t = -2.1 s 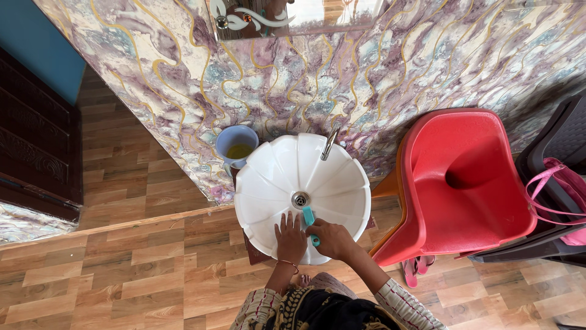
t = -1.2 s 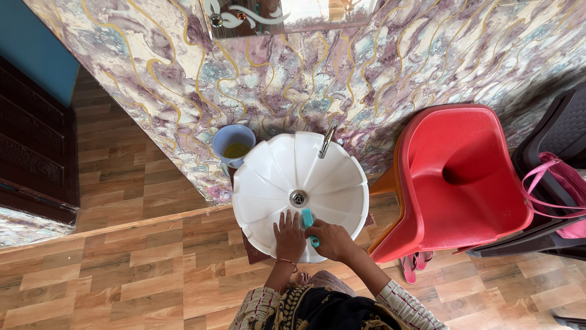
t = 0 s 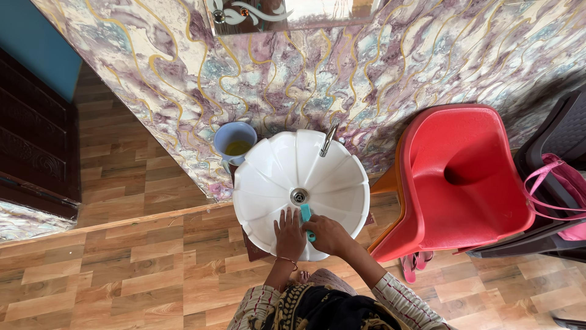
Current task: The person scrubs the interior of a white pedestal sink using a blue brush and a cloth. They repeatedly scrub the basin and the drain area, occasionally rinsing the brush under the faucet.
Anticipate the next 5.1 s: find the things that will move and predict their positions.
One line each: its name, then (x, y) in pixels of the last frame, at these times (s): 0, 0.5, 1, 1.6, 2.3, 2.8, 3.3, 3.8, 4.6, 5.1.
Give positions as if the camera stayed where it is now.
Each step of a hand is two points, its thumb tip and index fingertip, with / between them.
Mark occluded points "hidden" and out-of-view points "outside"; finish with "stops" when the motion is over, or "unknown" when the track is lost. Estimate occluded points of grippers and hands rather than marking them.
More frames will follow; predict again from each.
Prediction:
turquoise scrub brush: (307, 219) (310, 207) (315, 199) (312, 211) (304, 210) (301, 202) (298, 197) (296, 192) (309, 191) (311, 181)
right hand: (316, 238)/(306, 232) (312, 232)/(307, 226) (314, 224)/(310, 215) (315, 236)/(308, 229) (316, 233)/(305, 224) (322, 227)/(306, 215) (321, 218)/(303, 208) (317, 215)/(300, 204) (319, 218)/(309, 204) (318, 209)/(310, 195)

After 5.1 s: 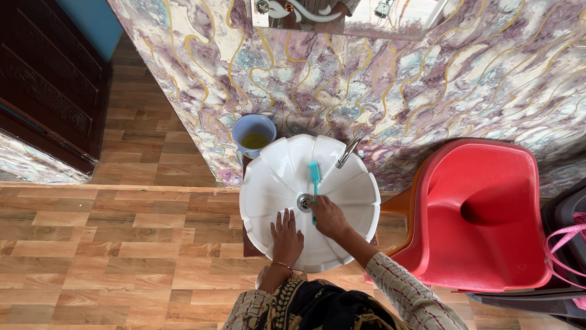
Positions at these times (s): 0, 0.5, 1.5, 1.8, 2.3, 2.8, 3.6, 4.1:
turquoise scrub brush: (316, 189) (324, 187) (318, 207) (326, 200) (315, 215) (310, 216) (306, 224) (304, 223)
right hand: (317, 218)/(311, 202) (322, 214)/(318, 199) (317, 235)/(311, 221) (323, 226)/(320, 212) (316, 242)/(310, 228) (315, 243)/(306, 229) (311, 250)/(303, 236) (306, 243)/(299, 234)

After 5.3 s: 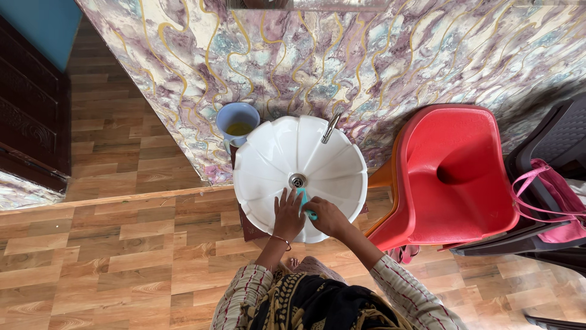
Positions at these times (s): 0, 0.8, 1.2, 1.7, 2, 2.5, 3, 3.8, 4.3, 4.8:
turquoise scrub brush: (305, 201) (301, 194) (294, 197) (294, 203) (290, 200) (296, 205) (300, 204) (302, 193) (307, 190) (309, 182)
left hand: (302, 213)/(301, 192) (302, 215)/(300, 197) (298, 211)/(298, 196) (302, 215)/(301, 197) (301, 212)/(303, 203) (311, 219)/(311, 212) (318, 220)/(317, 210) (308, 209)/(311, 201) (312, 208)/(316, 199) (312, 200)/(317, 192)
right hand: (310, 216)/(304, 211) (308, 211)/(301, 204) (305, 212)/(298, 205) (313, 219)/(302, 213) (307, 222)/(302, 214) (323, 224)/(309, 217) (325, 224)/(315, 215) (320, 217)/(312, 210) (321, 215)/(315, 210) (321, 208)/(315, 202)

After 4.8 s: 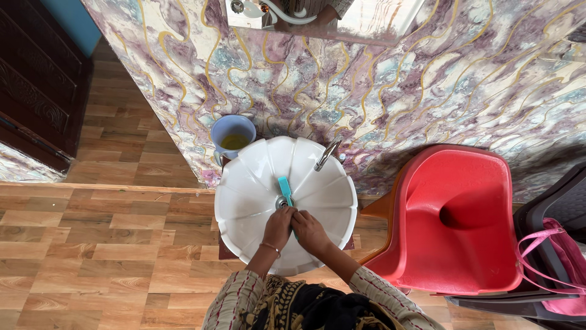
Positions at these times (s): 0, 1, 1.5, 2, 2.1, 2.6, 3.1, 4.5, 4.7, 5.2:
turquoise scrub brush: (289, 201) (306, 193) (307, 200) (305, 208) (306, 206) (311, 207) (308, 212) (270, 214) stops
left hand: (289, 220)/(296, 212) (298, 211)/(307, 202) (300, 218)/(306, 210) (298, 226)/(304, 219) (299, 223)/(305, 217) (302, 223)/(308, 216) (300, 228)/(306, 221) (274, 230)/(278, 224) (272, 232)/(276, 225) (269, 233)/(274, 224)
right hand: (297, 229)/(292, 222) (305, 221)/(300, 211) (307, 226)/(302, 218) (306, 235)/(301, 227) (304, 231)/(301, 223) (307, 231)/(304, 223) (305, 237)/(301, 228) (277, 240)/(277, 233) stops

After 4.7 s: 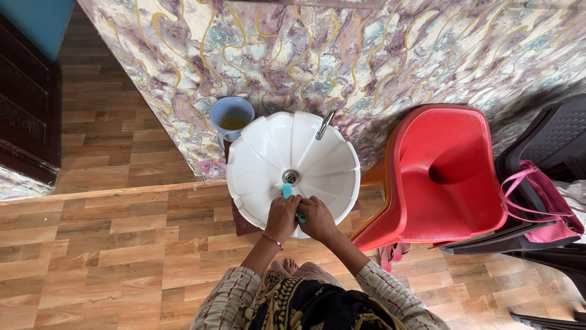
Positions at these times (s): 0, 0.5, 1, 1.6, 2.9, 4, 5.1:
turquoise scrub brush: (289, 196) (287, 196) (282, 194) (283, 198) (289, 185) (305, 176) (311, 179)
left hand: (296, 211)/(299, 203) (292, 212)/(297, 203) (290, 208)/(295, 200) (292, 213)/(297, 204) (299, 208)/(303, 193) (305, 207)/(307, 180) (307, 203)/(314, 180)
right hand: (300, 218)/(299, 212) (298, 219)/(296, 213) (296, 217)/(292, 208) (301, 223)/(296, 216) (304, 211)/(297, 200) (308, 200)/(303, 186) (305, 200)/(304, 187)

